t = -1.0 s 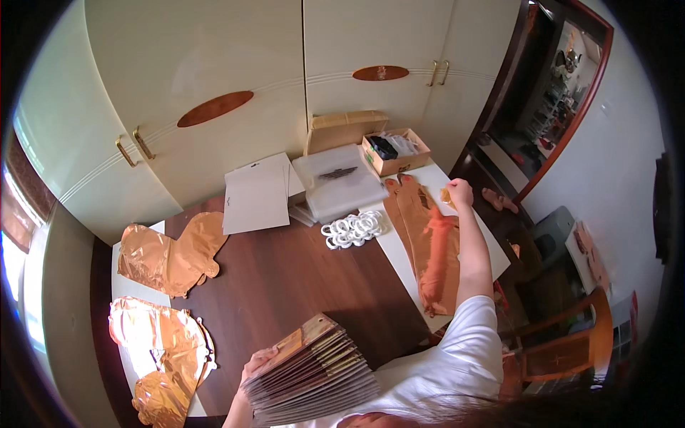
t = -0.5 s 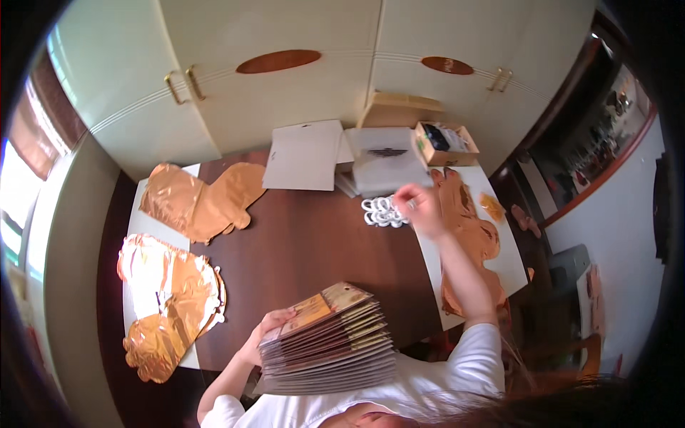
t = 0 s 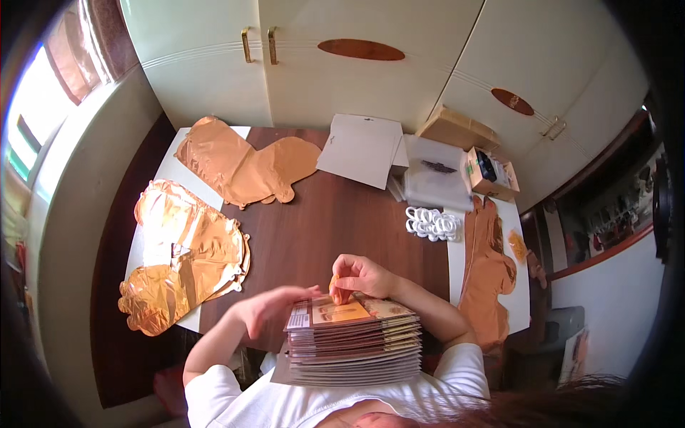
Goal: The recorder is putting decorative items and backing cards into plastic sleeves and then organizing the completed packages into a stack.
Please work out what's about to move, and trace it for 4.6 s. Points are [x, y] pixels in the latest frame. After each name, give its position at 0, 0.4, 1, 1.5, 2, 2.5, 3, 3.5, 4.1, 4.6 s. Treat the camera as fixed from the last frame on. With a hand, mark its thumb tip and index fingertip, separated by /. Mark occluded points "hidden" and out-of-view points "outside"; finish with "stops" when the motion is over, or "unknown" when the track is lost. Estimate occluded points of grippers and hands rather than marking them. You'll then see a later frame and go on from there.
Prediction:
stack of packaged FALL decorations: [351, 337] [350, 336] [351, 334] [352, 335] [350, 330] [341, 334] [344, 317] [346, 309] [346, 306] [337, 305]
yellow rubber band: [335, 287] [333, 286] [335, 305] [333, 341] [334, 323] [337, 318] [342, 311] [342, 319] [339, 326] [336, 339]
left hand: [266, 340]/[316, 295] [327, 292]/[327, 291] [272, 344]/[291, 313] [272, 371]/[292, 349] [307, 351]/[291, 325] [305, 339]/[286, 314] [305, 328]/[283, 327] [305, 311]/[281, 317] [301, 319]/[272, 322] [301, 340]/[283, 332]
right hand: [338, 280]/[337, 278] [336, 286]/[336, 283] [417, 318]/[391, 316] [429, 367]/[411, 356] [402, 361]/[393, 344] [398, 334]/[409, 332] [397, 321]/[410, 330] [391, 321]/[396, 324] [375, 334]/[395, 328] [378, 342]/[389, 335]

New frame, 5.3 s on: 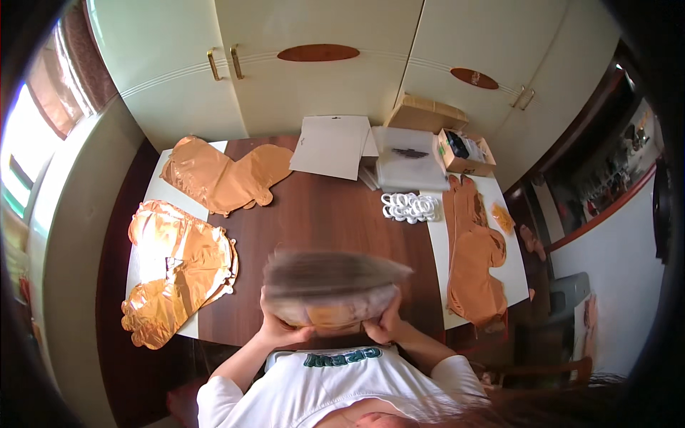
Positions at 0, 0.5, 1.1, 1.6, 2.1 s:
stack of packaged FALL decorations: [333, 293] [330, 272] [339, 290] [334, 293] [333, 288]
yellow rubber band: [332, 326] [334, 300] hidden hidden hidden
left hand: [312, 329]/[276, 286] [309, 311]/[304, 278] [318, 326]/[312, 298] [276, 335]/[268, 265] [315, 334]/[305, 289]
right hand: [364, 322]/[392, 278] [350, 302]/[363, 256] [351, 325]/[351, 289] [377, 330]/[376, 260] [353, 327]/[359, 274]

